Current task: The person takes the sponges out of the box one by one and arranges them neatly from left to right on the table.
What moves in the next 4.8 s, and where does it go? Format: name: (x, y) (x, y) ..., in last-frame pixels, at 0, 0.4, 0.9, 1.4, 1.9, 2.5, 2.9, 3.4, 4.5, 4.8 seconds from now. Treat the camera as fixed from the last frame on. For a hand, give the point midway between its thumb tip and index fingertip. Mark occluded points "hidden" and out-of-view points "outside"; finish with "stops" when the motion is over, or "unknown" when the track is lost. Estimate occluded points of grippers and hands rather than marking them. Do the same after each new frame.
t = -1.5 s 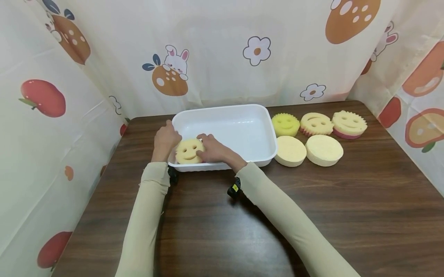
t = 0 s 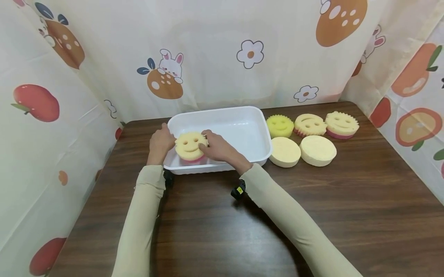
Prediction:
yellow and pink smiley sponge: (191, 147) (193, 145) (197, 143) (203, 141) (209, 137) (220, 132) (226, 130) (237, 128) (258, 127) (265, 128)
right hand: (200, 139) (202, 138) (206, 137) (213, 134) (219, 131) (231, 126) (238, 125) (250, 123) (272, 123) (279, 122)

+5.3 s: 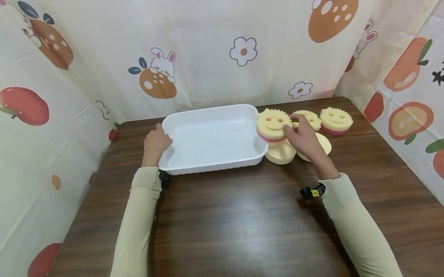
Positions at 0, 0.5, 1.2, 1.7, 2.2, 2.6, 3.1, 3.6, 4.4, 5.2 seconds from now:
yellow and pink smiley sponge: (274, 125) (287, 125) (306, 126) (315, 127) (329, 127) (340, 127) (350, 128) (353, 132) (353, 137) (349, 144)
right hand: (290, 119) (304, 119) (324, 120) (334, 122) (349, 123) (363, 124) (373, 126) (377, 130) (378, 134) (375, 139)

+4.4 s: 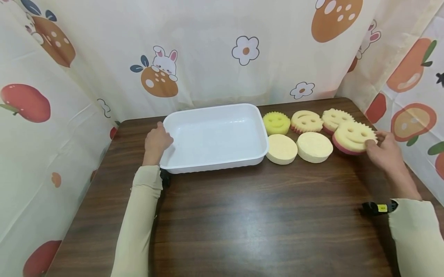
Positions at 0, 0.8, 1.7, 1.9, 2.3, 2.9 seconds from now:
yellow and pink smiley sponge: (354, 138) (351, 144) (351, 146) (351, 146) (350, 146) hidden

